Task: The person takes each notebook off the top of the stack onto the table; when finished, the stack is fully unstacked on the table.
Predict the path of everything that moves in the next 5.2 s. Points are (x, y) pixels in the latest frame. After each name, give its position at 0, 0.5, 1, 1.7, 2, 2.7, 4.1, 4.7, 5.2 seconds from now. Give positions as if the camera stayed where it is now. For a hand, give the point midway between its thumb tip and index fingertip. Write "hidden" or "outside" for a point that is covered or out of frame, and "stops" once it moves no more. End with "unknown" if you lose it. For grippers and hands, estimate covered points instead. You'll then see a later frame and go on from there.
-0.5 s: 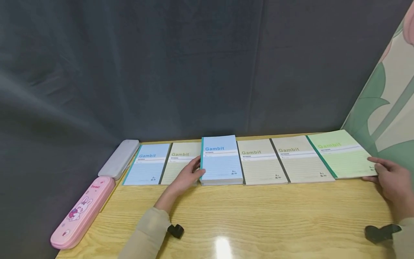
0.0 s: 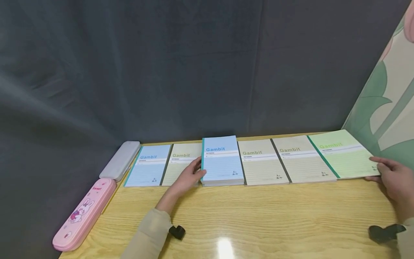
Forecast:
blue notebook: (223, 158) (223, 158) (223, 158) (223, 158) (223, 158) (223, 158) (228, 159) (248, 164) (262, 168)
right hand: (379, 160) (377, 163) (365, 158) (283, 157) (265, 160) (243, 161) (251, 163) (269, 168) (285, 173)

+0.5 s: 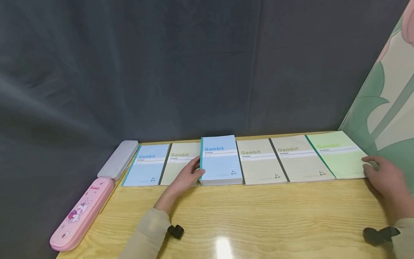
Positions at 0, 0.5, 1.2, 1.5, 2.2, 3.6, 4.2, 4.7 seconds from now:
blue notebook: (221, 157) (221, 157) (221, 157) (221, 157) (221, 157) (227, 159) (246, 163) (261, 168)
right hand: (373, 162) (362, 158) (281, 157) (264, 160) (242, 160) (249, 162) (268, 167) (284, 173)

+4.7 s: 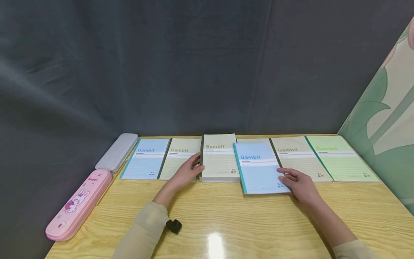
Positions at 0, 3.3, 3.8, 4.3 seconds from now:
blue notebook: (260, 167) hidden hidden (381, 218)

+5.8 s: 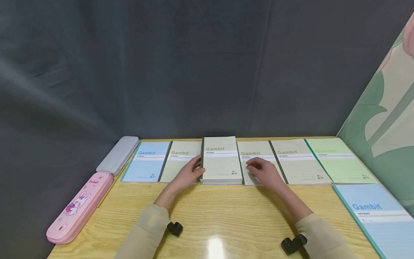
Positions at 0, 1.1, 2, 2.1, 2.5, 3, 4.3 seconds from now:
beige notebook with dark spine: (221, 158) (223, 158) (233, 166) (235, 167) (246, 172) (261, 181) (308, 210)
right hand: (252, 165) (242, 162) (253, 168) (255, 169) (267, 176) (282, 184) (335, 216)

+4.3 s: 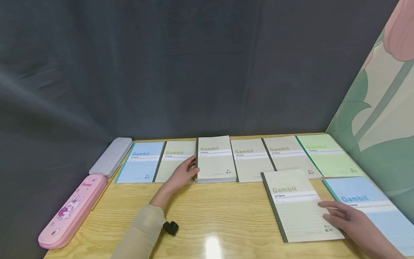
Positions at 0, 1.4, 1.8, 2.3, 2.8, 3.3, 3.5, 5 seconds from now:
beige notebook with dark spine: (300, 204) (324, 215) (325, 214) (320, 213) stops
right hand: (325, 208) (351, 224) (352, 226) (349, 220) (299, 207) (265, 183) (256, 177) (237, 164)

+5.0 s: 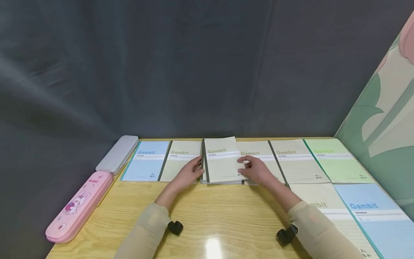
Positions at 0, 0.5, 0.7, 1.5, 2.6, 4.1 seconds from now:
beige notebook with dark spine: (223, 159) (230, 165) (235, 168) (256, 189) (275, 216) (276, 221)
right hand: (243, 166) (249, 172) (253, 176) (276, 200) (297, 232) (298, 206)

